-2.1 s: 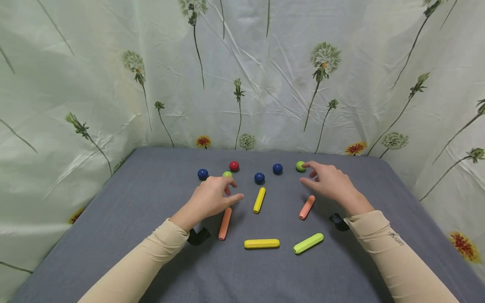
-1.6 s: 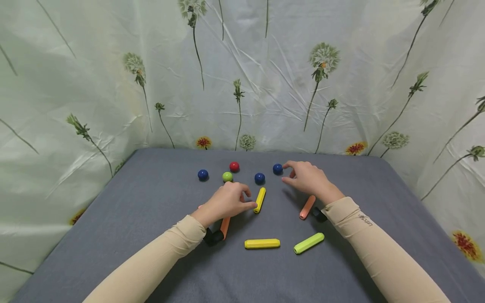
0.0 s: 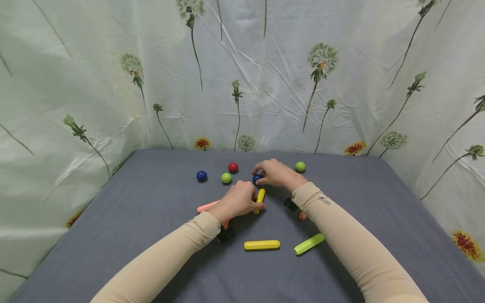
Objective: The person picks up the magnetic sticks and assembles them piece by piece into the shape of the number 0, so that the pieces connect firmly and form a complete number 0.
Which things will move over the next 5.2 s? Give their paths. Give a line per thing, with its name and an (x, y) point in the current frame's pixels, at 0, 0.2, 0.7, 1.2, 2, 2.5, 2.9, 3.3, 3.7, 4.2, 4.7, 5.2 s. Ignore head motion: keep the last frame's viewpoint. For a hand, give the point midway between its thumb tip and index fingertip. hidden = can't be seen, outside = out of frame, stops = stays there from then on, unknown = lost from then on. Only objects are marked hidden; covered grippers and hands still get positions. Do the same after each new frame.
yellow magnetic stick: (260, 201) (260, 201) (259, 198) (258, 194) (262, 189) (264, 188) stops
blue magnetic ball: (258, 179) (258, 179) (270, 173) (284, 177) (290, 186) (287, 189) stops
left hand: (259, 210) (257, 209) (257, 206) (253, 198) (257, 191) (261, 190) (263, 190) (263, 189) (262, 189) (259, 189) (251, 184) (233, 169)
right hand: (252, 179) (253, 180) (264, 174) (280, 178) (286, 187) (284, 188) stops

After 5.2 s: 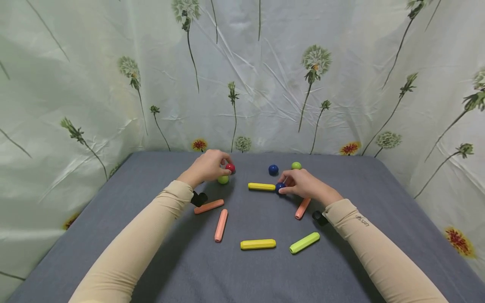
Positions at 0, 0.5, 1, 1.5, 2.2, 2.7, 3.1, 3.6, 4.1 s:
blue magnetic ball: (199, 177) (199, 177) (199, 177) (199, 177) (199, 177) (198, 177) (203, 174) (219, 172) (235, 176)
left hand: (230, 170) (213, 166) (202, 171) (200, 174) (199, 177) (199, 177) (203, 175) (219, 175) (235, 179)

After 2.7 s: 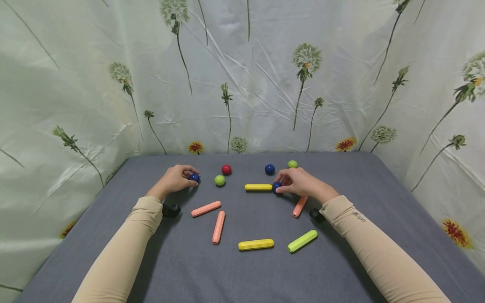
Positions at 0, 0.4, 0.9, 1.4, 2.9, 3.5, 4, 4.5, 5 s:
blue magnetic ball: (194, 179) (199, 177) (214, 174) (230, 177) (241, 187) stops
left hand: (195, 180) (199, 177) (215, 176) (230, 180) (241, 190) (244, 190) (243, 188) (242, 187) (238, 184)

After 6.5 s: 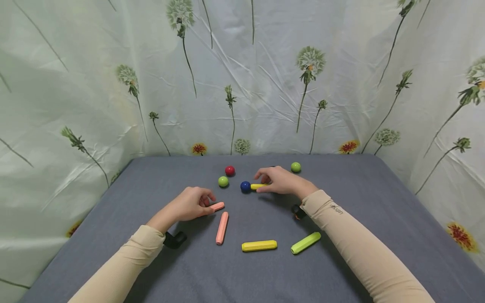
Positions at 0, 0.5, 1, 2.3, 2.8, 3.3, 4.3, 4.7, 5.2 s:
salmon-orange magnetic stick: (211, 209) (211, 209) (210, 210) (219, 201) (229, 200) (236, 201) (243, 202) stops
left hand: (212, 209) (210, 211) (210, 213) (219, 203) (228, 202) (234, 202) (240, 204) stops
right hand: (253, 187) (244, 187) stops

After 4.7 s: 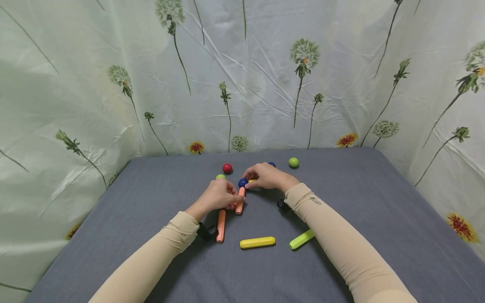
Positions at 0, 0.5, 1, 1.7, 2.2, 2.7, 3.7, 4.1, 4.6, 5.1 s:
left hand: (239, 203) (238, 203) (226, 198) (218, 202) (220, 211) (221, 218) (218, 207) (214, 195) (215, 184) (218, 180)

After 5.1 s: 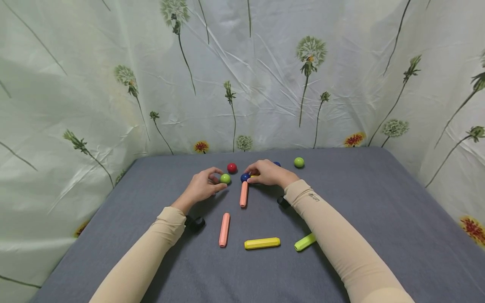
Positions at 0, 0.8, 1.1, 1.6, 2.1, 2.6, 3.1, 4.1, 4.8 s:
green magnetic ball: (225, 179) (225, 180) (225, 180) (225, 183) (227, 190) (231, 202) (237, 211) (241, 216) (243, 215)
left hand: (223, 180) (224, 180) (224, 180) (224, 184) (226, 192) (231, 204) (235, 214) (239, 220) (240, 219)

